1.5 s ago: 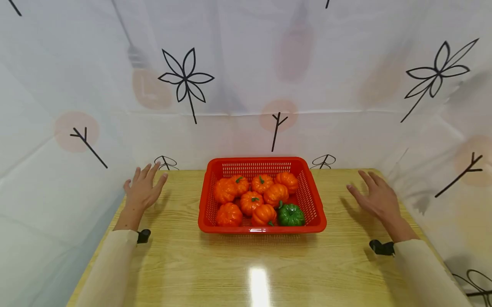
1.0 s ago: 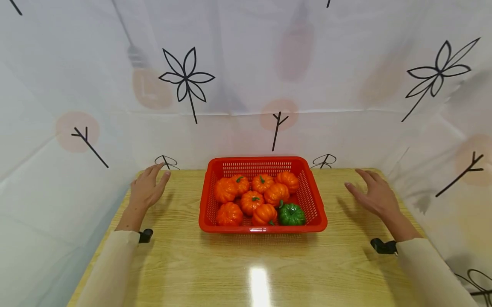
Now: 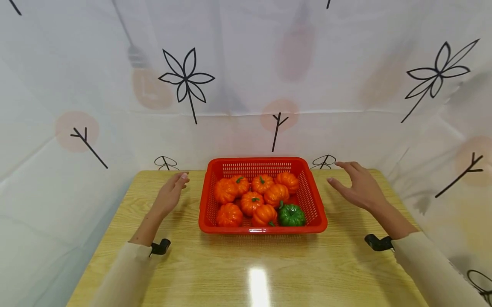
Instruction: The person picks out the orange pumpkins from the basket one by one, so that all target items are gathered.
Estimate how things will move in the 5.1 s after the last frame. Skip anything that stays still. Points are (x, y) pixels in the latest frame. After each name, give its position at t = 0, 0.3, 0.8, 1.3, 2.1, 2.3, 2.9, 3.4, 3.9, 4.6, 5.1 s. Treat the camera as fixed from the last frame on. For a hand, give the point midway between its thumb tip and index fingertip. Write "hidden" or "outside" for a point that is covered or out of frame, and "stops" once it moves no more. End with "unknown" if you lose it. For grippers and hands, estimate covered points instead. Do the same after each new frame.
orange toy pumpkin: (276, 195) (276, 195) (276, 195) (276, 195) (276, 195) (276, 195) (276, 195) (272, 195) (273, 195) (281, 184) (294, 177)
left hand: (192, 174) (199, 178) (207, 182) (212, 183) stops
right hand: (340, 173) (332, 172) (318, 174) (303, 179) (280, 193) (278, 193) (277, 193) (274, 194) (275, 194) (284, 184) (297, 177)

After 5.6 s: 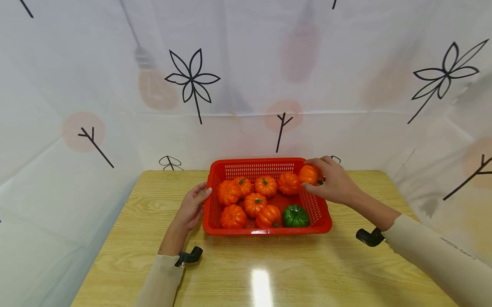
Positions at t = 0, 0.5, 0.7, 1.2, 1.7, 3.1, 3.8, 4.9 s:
orange toy pumpkin: (310, 175) (323, 166) (330, 165) (336, 167) (335, 173) (329, 181) (334, 181) (334, 181)
right hand: (312, 176) (327, 165) (335, 163) (341, 166) (340, 172) (334, 181) (329, 170) (301, 170)

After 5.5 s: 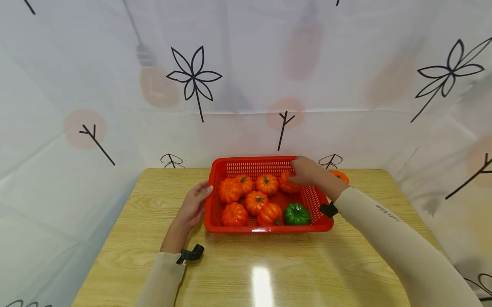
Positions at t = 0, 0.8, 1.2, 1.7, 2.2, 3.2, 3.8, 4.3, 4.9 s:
orange toy pumpkin: (288, 182) (285, 184) (287, 189) (285, 190) (285, 190) (288, 183) (300, 177) (316, 173) (340, 165)
right hand: (298, 176) (292, 176) (299, 187) (291, 193) (287, 191) (290, 187) (300, 179) (318, 175) (341, 167)

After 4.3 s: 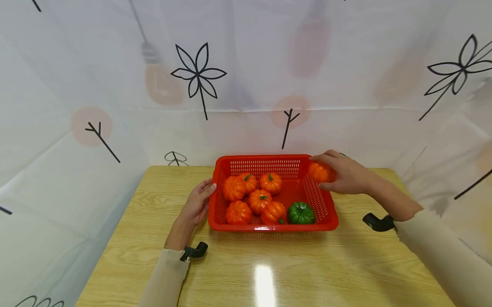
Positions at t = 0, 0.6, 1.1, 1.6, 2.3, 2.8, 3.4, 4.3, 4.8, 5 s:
orange toy pumpkin: (321, 171) (346, 164) (365, 163) (365, 168) (365, 175) (364, 177) stops
right hand: (323, 174) (347, 166) (367, 164) (368, 169) (369, 176) (369, 179) (366, 176) (338, 164) (314, 164) (305, 166)

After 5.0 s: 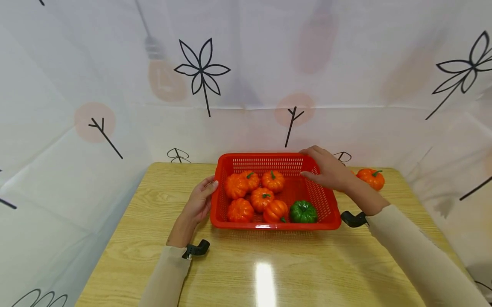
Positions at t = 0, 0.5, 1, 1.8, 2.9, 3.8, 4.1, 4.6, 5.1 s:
orange toy pumpkin: (273, 181) (273, 181) (273, 181) (270, 183) (287, 172) (336, 167) (350, 168) (373, 167) (387, 167)
right hand: (308, 164) (284, 171) (276, 180) (274, 184) (289, 173) (337, 167) (351, 169) (375, 168) (391, 167)

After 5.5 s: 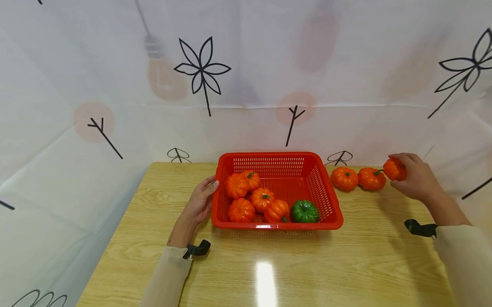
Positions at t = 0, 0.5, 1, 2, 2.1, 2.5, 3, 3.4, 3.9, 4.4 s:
orange toy pumpkin: (395, 169) (398, 174) (395, 178) (389, 179) stops
right hand: (401, 169) (405, 173) (401, 178) (396, 174) (395, 173) (382, 167) (347, 168) (319, 182) (293, 197) (281, 210)

